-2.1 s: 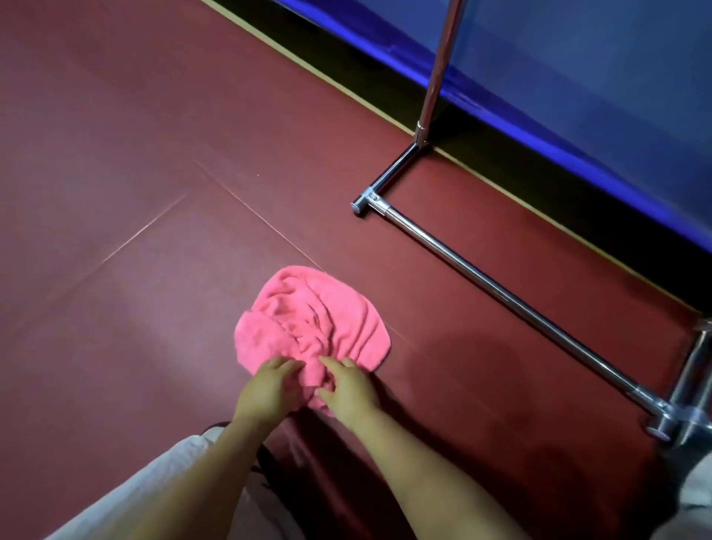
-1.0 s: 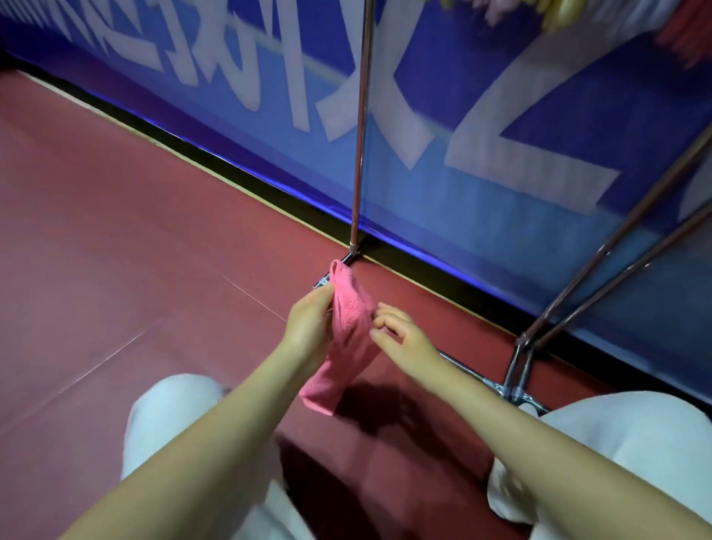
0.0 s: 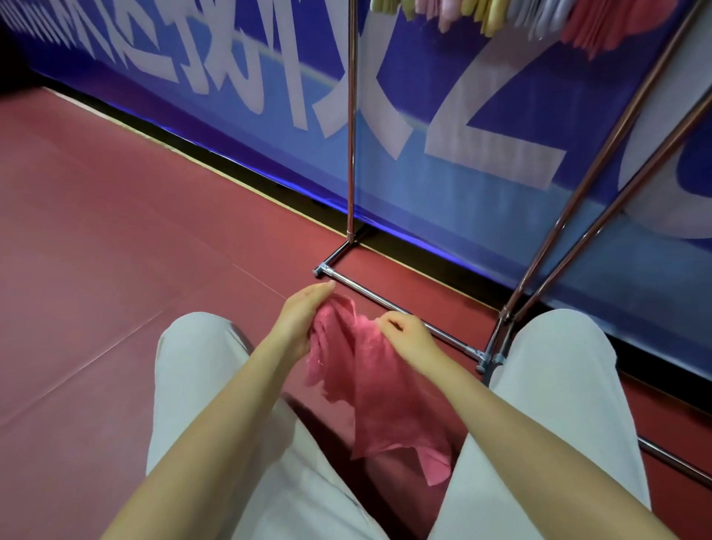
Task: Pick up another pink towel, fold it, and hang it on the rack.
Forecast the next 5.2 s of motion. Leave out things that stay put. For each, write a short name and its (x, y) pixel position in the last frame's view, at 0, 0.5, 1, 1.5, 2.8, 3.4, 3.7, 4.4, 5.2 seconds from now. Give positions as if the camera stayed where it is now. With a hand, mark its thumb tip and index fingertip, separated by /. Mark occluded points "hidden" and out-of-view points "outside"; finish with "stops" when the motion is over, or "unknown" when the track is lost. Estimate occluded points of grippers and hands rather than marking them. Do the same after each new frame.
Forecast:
pink towel: (380, 384) (363, 385) (388, 372) (391, 354) (346, 352) (362, 350) (357, 364) (382, 367) (351, 353)
left hand: (337, 286)/(338, 292) (359, 298)/(370, 298) (367, 309)/(363, 314) (355, 295)/(351, 307) (267, 269)/(279, 267) (273, 273)/(280, 270) (289, 285)/(301, 289) (370, 305)/(378, 314) (310, 268)/(314, 289)
right hand: (377, 323)/(378, 336) (364, 341)/(358, 325) (379, 327)/(382, 327) (415, 298)/(415, 313) (394, 341)/(396, 349) (382, 319)/(382, 315) (394, 320)/(393, 331) (394, 320)/(394, 322) (403, 343)/(395, 352)

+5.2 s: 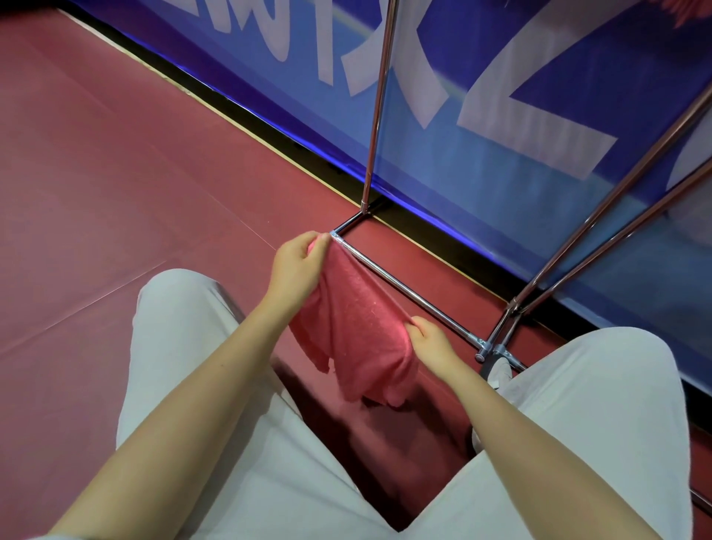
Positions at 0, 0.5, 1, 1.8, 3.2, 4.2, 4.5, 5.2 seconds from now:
pink towel: (354, 328) (354, 324) (386, 348) (361, 327) (369, 350) (370, 329) (378, 324) (394, 302)
left hand: (322, 235)/(324, 258) (303, 254)/(308, 264) (385, 290)/(392, 305) (334, 238)/(336, 247) (305, 237)/(305, 262) (356, 238)/(352, 266) (371, 262)/(355, 279) (343, 249)/(351, 254)
right hand: (408, 325)/(398, 332) (406, 295)/(401, 298) (407, 291)/(393, 292) (392, 338)/(400, 351) (411, 296)/(405, 292) (376, 298)/(380, 299) (405, 271)/(410, 278) (449, 267)/(452, 273)

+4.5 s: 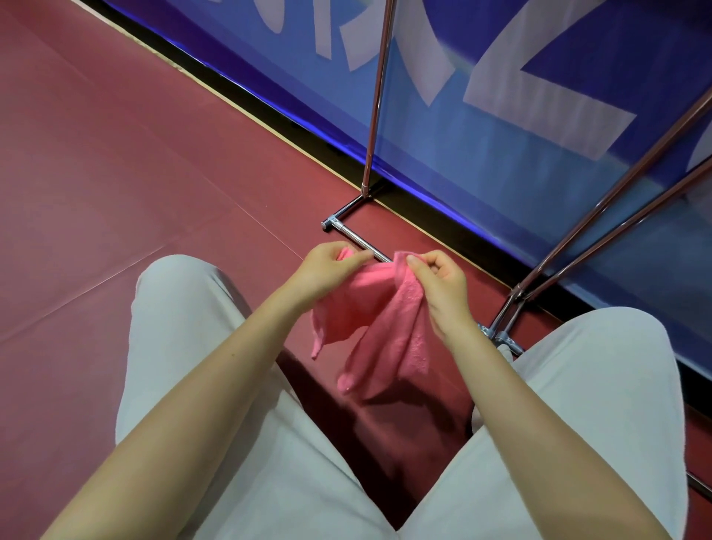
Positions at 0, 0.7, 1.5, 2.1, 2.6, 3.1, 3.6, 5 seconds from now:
pink towel: (378, 315) (395, 292) (383, 304) (395, 303) (393, 314) (362, 285) (320, 286) (321, 291)
left hand: (372, 251)/(354, 268) (342, 236)/(351, 242) (378, 241)/(390, 236) (400, 248)/(417, 251) (403, 253)/(416, 252) (349, 211)/(367, 219) (258, 191)/(278, 190) (266, 200)/(283, 201)
right hand: (407, 259)/(413, 267) (453, 255)/(457, 262) (407, 254)/(411, 259) (410, 244)/(412, 245) (412, 253)/(410, 256) (386, 282)/(384, 281) (370, 323)/(377, 329) (400, 324)/(407, 328)

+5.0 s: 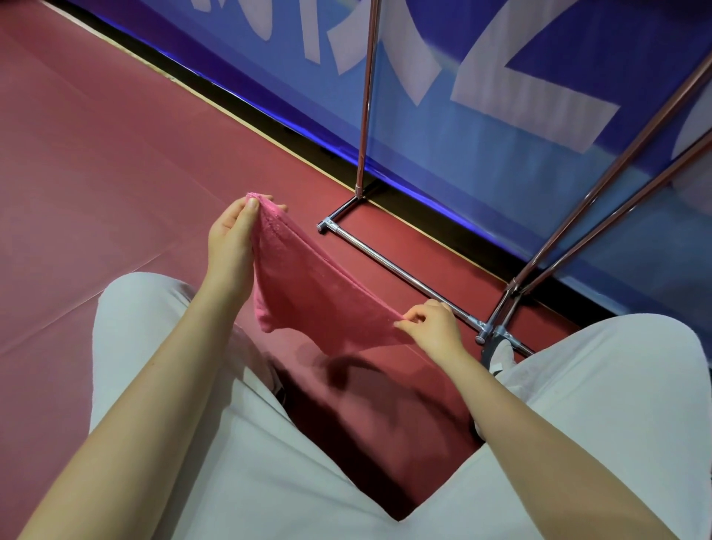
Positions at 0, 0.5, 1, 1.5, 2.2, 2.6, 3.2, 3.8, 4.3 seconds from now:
pink towel: (315, 289) (338, 297) (360, 290) (364, 295) (357, 299) (353, 287) (376, 301) (368, 300) (375, 302)
left hand: (256, 202)/(273, 202) (237, 223)/(251, 220) (250, 234)/(258, 229) (251, 231)/(264, 234) (238, 218)/(245, 217) (239, 220)/(253, 224) (303, 241)/(311, 246) (360, 247)/(379, 248) (373, 239)/(395, 245)
right hand: (395, 321)/(402, 325) (424, 274)/(425, 277) (440, 249)/(441, 249) (450, 251)/(448, 250) (444, 263)/(444, 265) (448, 271)/(444, 266) (446, 268)/(439, 254) (397, 266)/(384, 256) (399, 261)/(391, 256)

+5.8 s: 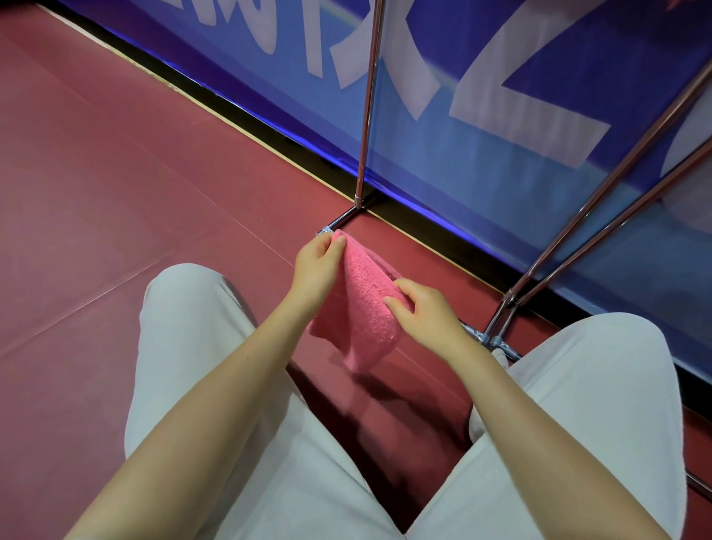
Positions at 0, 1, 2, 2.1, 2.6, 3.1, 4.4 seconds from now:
pink towel: (362, 303) (368, 312) (397, 332) (398, 328) (408, 302) (407, 314) (359, 130)
left hand: (339, 234)/(348, 250) (366, 252)/(376, 262) (366, 271)/(380, 274) (377, 269)/(390, 269) (393, 258)/(409, 252) (400, 253)/(414, 257) (338, 1)/(351, 4)
right hand: (384, 299)/(386, 298) (404, 302)/(413, 303) (431, 277)/(439, 280) (429, 272)/(435, 276) (421, 261)/(406, 257) (415, 266)/(439, 246) (369, 153)/(362, 137)

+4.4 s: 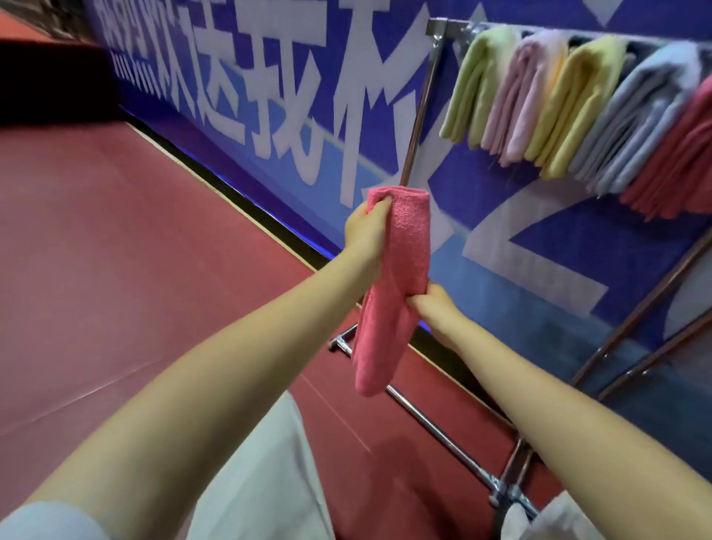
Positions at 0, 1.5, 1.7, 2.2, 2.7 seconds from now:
pink towel: (395, 287) (417, 30) (432, 41) (448, 63) (446, 82)
left hand: (389, 201)/(400, 207) outside outside (407, 76)/(406, 73) (423, 53)/(441, 66)
right hand: (400, 303)/(394, 288) (435, 29)/(429, 29) (454, 28)/(445, 30) (459, 26)/(461, 33) (469, 20)/(472, 37)

